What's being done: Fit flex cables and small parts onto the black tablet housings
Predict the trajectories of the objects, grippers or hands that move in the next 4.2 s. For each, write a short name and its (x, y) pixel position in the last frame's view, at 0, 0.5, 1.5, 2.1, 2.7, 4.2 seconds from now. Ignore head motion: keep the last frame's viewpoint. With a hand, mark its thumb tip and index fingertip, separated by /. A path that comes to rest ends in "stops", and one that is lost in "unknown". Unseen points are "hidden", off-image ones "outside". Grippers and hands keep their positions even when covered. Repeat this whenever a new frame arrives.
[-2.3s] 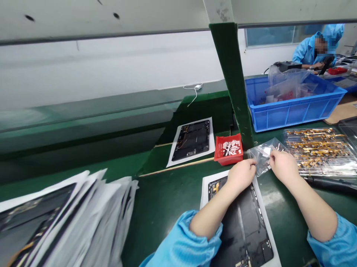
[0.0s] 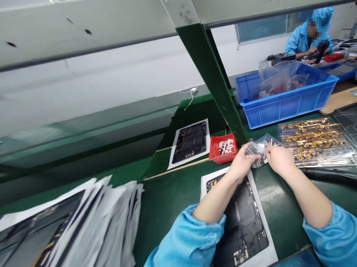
clear plastic bag of flex cables: (263, 149) (264, 149) (263, 149) (260, 152) (254, 153) (254, 153)
thin orange flex cable: hidden hidden hidden (234, 174) (238, 183) (230, 189)
left hand: (256, 158)/(253, 145) (262, 159)/(260, 157) (259, 155)/(256, 155) (229, 178)/(230, 179) (229, 192)/(229, 191) (228, 193)/(233, 185)
right hand: (266, 158)/(270, 153) (266, 158)/(269, 153) (266, 158)/(269, 153) (265, 160)/(265, 154) (236, 173)/(236, 180) (230, 191)/(236, 202)

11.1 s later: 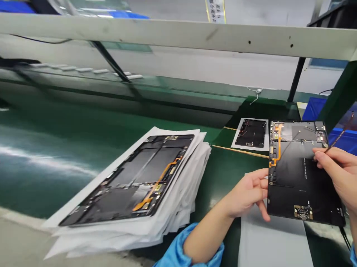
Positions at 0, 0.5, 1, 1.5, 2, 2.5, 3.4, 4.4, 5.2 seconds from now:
thin orange flex cable: (340, 134) (331, 135) (326, 137) (317, 145) (297, 174) (294, 168) stops
black tablet housing: (301, 171) (301, 174) (298, 174) (293, 174) (288, 167) (286, 168) (289, 167) stops
left hand: (274, 197)/(284, 177) (271, 191)/(282, 181) (274, 188)/(277, 190) (278, 188)/(280, 186) (284, 194)/(284, 177) (279, 197)/(284, 179) (273, 193)/(285, 173) (266, 187)/(270, 164) (267, 187)/(270, 164)
right hand: (316, 154)/(317, 163) (311, 155)/(312, 164) (307, 158)/(305, 162) (298, 163)/(295, 168) (280, 180)/(272, 179) (279, 183)/(273, 178) (279, 184)/(279, 180) (274, 182)/(273, 179) (274, 183)/(273, 182)

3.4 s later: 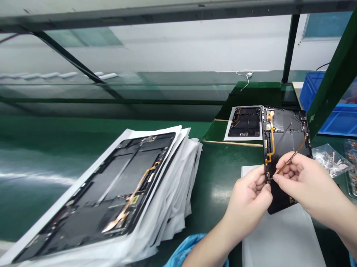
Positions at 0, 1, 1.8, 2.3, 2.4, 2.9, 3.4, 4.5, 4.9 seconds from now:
thin orange flex cable: (293, 156) (294, 157) (295, 159) (294, 161) (294, 161) (294, 160) (290, 157) (301, 171) (300, 168)
left hand: (271, 187)/(283, 163) (263, 181)/(265, 155) (263, 181)/(265, 154) (264, 183)/(266, 156) (264, 182)/(266, 156) (264, 182)/(267, 155) (264, 183)/(271, 156) stops
right hand: (277, 177)/(277, 172) (271, 176)/(271, 171) (271, 177)/(271, 175) (271, 177)/(270, 175) (271, 177)/(270, 175) (272, 177)/(270, 176) (274, 180)/(269, 177) (273, 181)/(269, 188) (273, 182)/(270, 188)

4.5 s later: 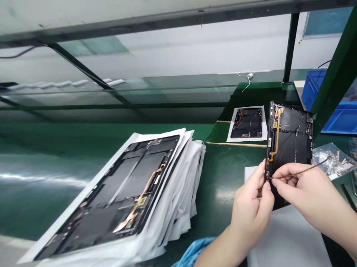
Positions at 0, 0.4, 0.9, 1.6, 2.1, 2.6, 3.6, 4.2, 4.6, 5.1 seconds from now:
thin orange flex cable: (304, 171) (303, 168) (300, 165) stops
right hand: (276, 182)/(273, 188) (276, 182)/(273, 189) (277, 184)/(276, 190) (279, 187)/(276, 191) (278, 187)/(275, 192) (279, 187)/(279, 192) (279, 187)/(280, 192) (280, 188)/(286, 193) (278, 188)/(278, 196) (277, 187)/(280, 196)

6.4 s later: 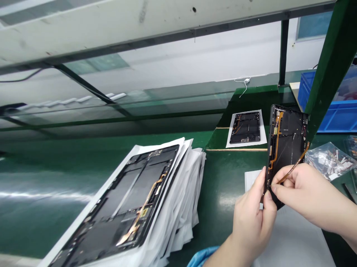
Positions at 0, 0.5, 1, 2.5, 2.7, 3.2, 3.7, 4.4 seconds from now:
thin orange flex cable: (294, 167) (295, 169) (296, 172) (285, 167) (285, 167) (288, 165) (288, 165) (277, 164)
left hand: (266, 194)/(267, 167) (265, 195)/(267, 167) (266, 196)/(266, 168) (262, 196)/(261, 171) stops
right hand: (276, 192)/(279, 198) (276, 190)/(282, 201) (277, 191)/(277, 202) (271, 194)/(269, 201) (271, 194)/(268, 202) (270, 193)/(270, 202) (271, 194)/(272, 205) (273, 192)/(277, 202)

